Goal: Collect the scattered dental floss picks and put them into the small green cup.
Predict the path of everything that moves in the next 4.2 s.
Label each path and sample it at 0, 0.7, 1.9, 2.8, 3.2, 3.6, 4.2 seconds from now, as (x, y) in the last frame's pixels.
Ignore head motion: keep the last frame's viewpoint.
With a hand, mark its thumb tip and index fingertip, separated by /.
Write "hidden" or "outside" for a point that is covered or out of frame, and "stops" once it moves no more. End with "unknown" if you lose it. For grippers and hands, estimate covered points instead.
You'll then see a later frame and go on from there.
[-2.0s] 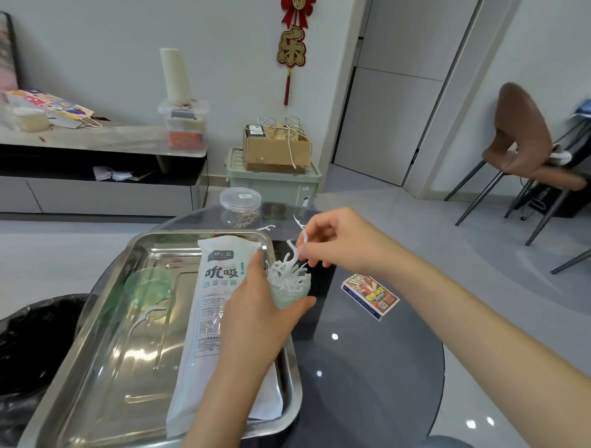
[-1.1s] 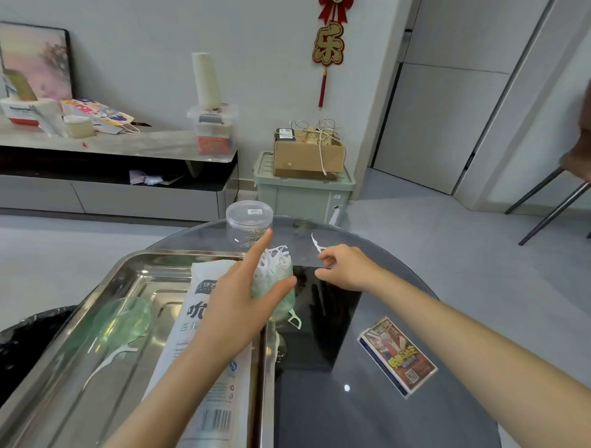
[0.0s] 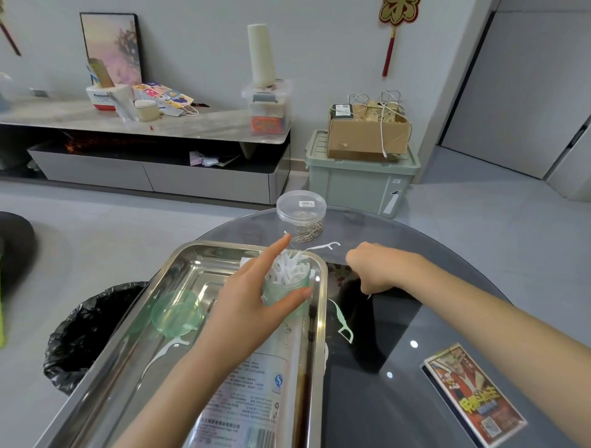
small green cup of floss picks: (286, 286) (270, 289) (278, 295) (270, 292) (275, 305) (272, 303) (278, 307)
white floss pick: (323, 247) (323, 247) hidden (337, 273) (341, 284) (340, 287) (299, 280)
left hand: (310, 296)/(292, 232) (295, 296)/(274, 233) (302, 306)/(252, 230) (294, 302)/(237, 225) (301, 322)/(258, 241) (299, 323)/(254, 242) (308, 334)/(271, 269)
right hand: (368, 278)/(367, 276) (365, 287)/(361, 273) (280, 258)/(272, 245) (348, 271)/(343, 263) (352, 292)/(358, 288) (351, 300)/(363, 302) (275, 290)/(269, 293)

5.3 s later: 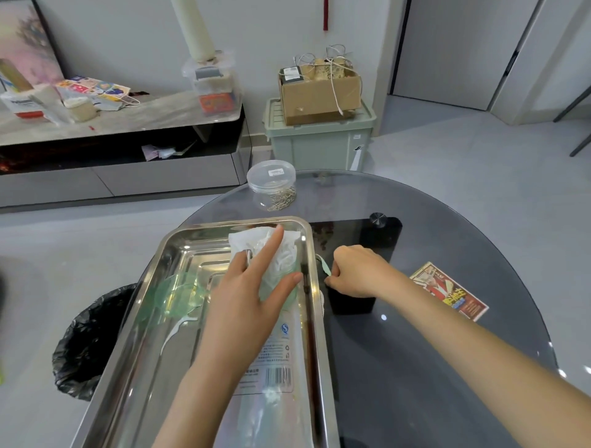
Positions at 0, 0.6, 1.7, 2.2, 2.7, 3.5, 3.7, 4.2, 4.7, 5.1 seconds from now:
small green cup of floss picks: (280, 275) (276, 277) (278, 278) (273, 278) (272, 278) (252, 336) (254, 357) (285, 362) (303, 353) (306, 355)
green floss pick: (324, 265) hidden (292, 223) (271, 244) hidden hidden hidden hidden hidden hidden
white floss pick: hidden hidden hidden hidden hidden hidden hidden (338, 284) (343, 291) (347, 296)
white floss pick: hidden hidden hidden hidden hidden hidden hidden (349, 322) (362, 342) (373, 361)
left hand: (300, 275)/(281, 220) (308, 288)/(246, 220) (305, 287)/(251, 223) (301, 281)/(248, 219) (303, 282)/(249, 222) (279, 342)/(254, 266) (280, 366)/(264, 289) (309, 367)/(290, 289) (331, 356)/(311, 280) (344, 363)/(275, 263)
right hand: (328, 278)/(342, 281) (334, 266)/(337, 269) (297, 220)/(279, 227) (279, 249)/(262, 238) (277, 264)/(257, 266) (317, 317)/(320, 287) (314, 306)/(311, 287) (365, 290)/(359, 298) (345, 308)/(332, 301) (364, 290)/(348, 293)

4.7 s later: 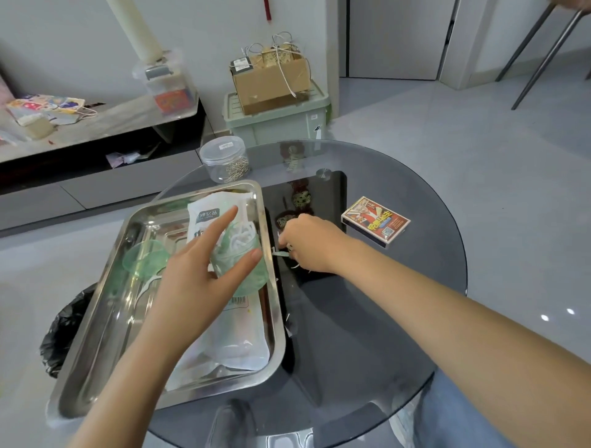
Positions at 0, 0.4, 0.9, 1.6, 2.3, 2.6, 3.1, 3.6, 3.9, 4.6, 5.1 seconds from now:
small green cup of floss picks: (240, 260) (247, 266) (256, 259) (252, 263) (246, 253) (252, 253) (247, 254) (250, 257) (250, 255) (249, 255) (245, 262)
white floss pick: (290, 230) (293, 233) (248, 194) (235, 201) (247, 193) (246, 202) (240, 214) (256, 225) (237, 225) hidden hidden
white floss pick: (302, 260) (310, 270) (271, 278) (271, 278) (271, 278) (271, 278) (271, 278) (271, 278) (271, 278) (317, 284) hidden
left hand: (261, 256)/(241, 204) (275, 264)/(212, 199) (290, 258)/(235, 259) (283, 248)/(238, 260) (271, 235)/(220, 170) (273, 235)/(236, 184) (269, 236)/(223, 178) (277, 247)/(226, 180) (273, 243)/(246, 197) (271, 256)/(225, 222) (278, 260)/(228, 237)
right hand: (293, 244)/(284, 243) (305, 224)/(294, 230) (259, 200)/(251, 189) (244, 212)/(221, 173) (252, 203)/(232, 162) (251, 215)/(229, 185) (246, 217)/(217, 201) (254, 200)/(241, 203) (242, 224)/(233, 224) (297, 254)/(302, 244) (297, 251)/(302, 244)

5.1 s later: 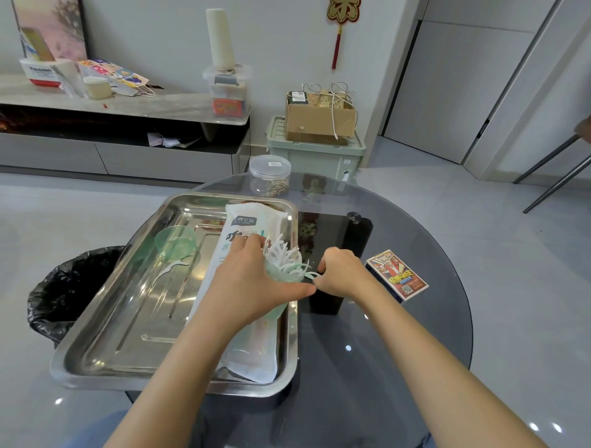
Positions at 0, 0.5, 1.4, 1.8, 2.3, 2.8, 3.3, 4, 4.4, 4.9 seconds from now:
small green cup of floss picks: (282, 275) (278, 276) (295, 289) (284, 284) (281, 284) (288, 290) (286, 289) (278, 292) (277, 283) (275, 281)
white floss pick: hidden hidden (357, 299) (357, 299) (334, 291) (318, 240) (298, 252) (284, 260) hidden hidden
white floss pick: (344, 315) (344, 315) (344, 315) (344, 315) (344, 315) (344, 315) (344, 315) (344, 315) (331, 293) (315, 293)
left hand: (314, 284)/(272, 248) (312, 261)/(272, 252) (337, 256)/(322, 260) (331, 260)/(306, 251) (320, 269)/(287, 243) (330, 289)/(292, 262) (337, 279)/(306, 265) (334, 290)/(298, 254) (310, 263)/(288, 241) (308, 267)/(293, 256)
right hand: (317, 280)/(322, 275) (303, 274)/(301, 273) (304, 227)/(296, 218) (318, 210)/(295, 214) (343, 298)/(344, 288) (322, 234)/(321, 232) (297, 241)/(297, 238) (287, 262)/(279, 262) (324, 302)/(336, 295) (314, 299)/(319, 291)

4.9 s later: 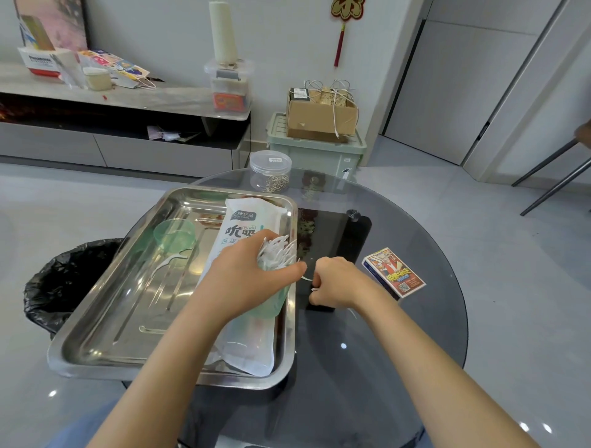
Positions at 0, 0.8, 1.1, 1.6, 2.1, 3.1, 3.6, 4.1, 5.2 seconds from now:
small green cup of floss picks: (274, 275) (256, 296) (247, 313) (251, 322) (231, 308) (243, 280) (234, 289) (242, 314) (251, 314)
white floss pick: (313, 288) (325, 314) (326, 320) (278, 237) (247, 238) hidden hidden hidden hidden
left hand: (307, 262)/(292, 250) (298, 285)/(275, 248) (299, 310)/(270, 263) (292, 340)/(272, 265) (262, 309)/(255, 254) (280, 283)/(269, 263) (272, 291)/(262, 265) (284, 329)/(273, 281) (288, 323)/(277, 290)
right hand: (312, 295)/(317, 286) (333, 319)/(335, 308) (332, 330)/(338, 327) (275, 258)/(279, 248) (248, 256)/(247, 229) (284, 275)/(292, 271) (312, 297)/(301, 300) (277, 361)/(271, 340) (350, 340)/(337, 334)

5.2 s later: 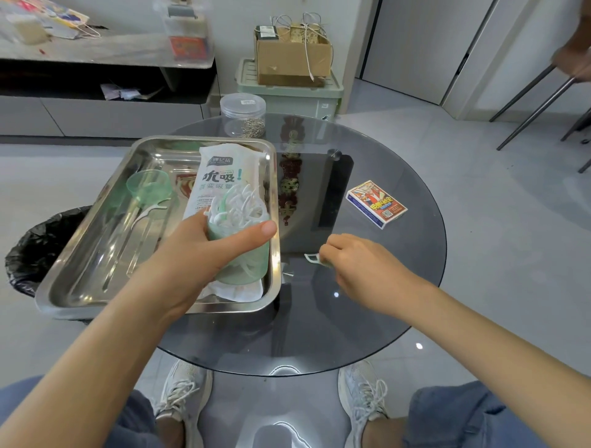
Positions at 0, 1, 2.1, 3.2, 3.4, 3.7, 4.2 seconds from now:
small green cup of floss picks: (239, 238) (239, 236) (236, 235) (245, 241) (237, 237) (214, 230) (104, 242)
white floss pick: hidden (316, 240) (318, 247) (245, 177) (241, 194) hidden hidden
green floss pick: (315, 259) (318, 246) (323, 247) (260, 183) hidden hidden hidden
steel tray: (174, 222) (174, 222) (174, 222) (174, 222) (174, 222) (174, 222) (194, 226)
left hand: (275, 236)/(264, 219) (278, 228)/(269, 211) (271, 229)/(265, 211) (284, 230)/(272, 214) (273, 228)/(269, 209) (255, 226)/(238, 198) (140, 231)/(128, 205)
right hand: (339, 264)/(326, 261) (334, 246)/(328, 244) (334, 253)/(340, 246) (243, 199)/(232, 176) (247, 185)/(219, 175) (252, 171)/(218, 142) (271, 222)/(277, 233)

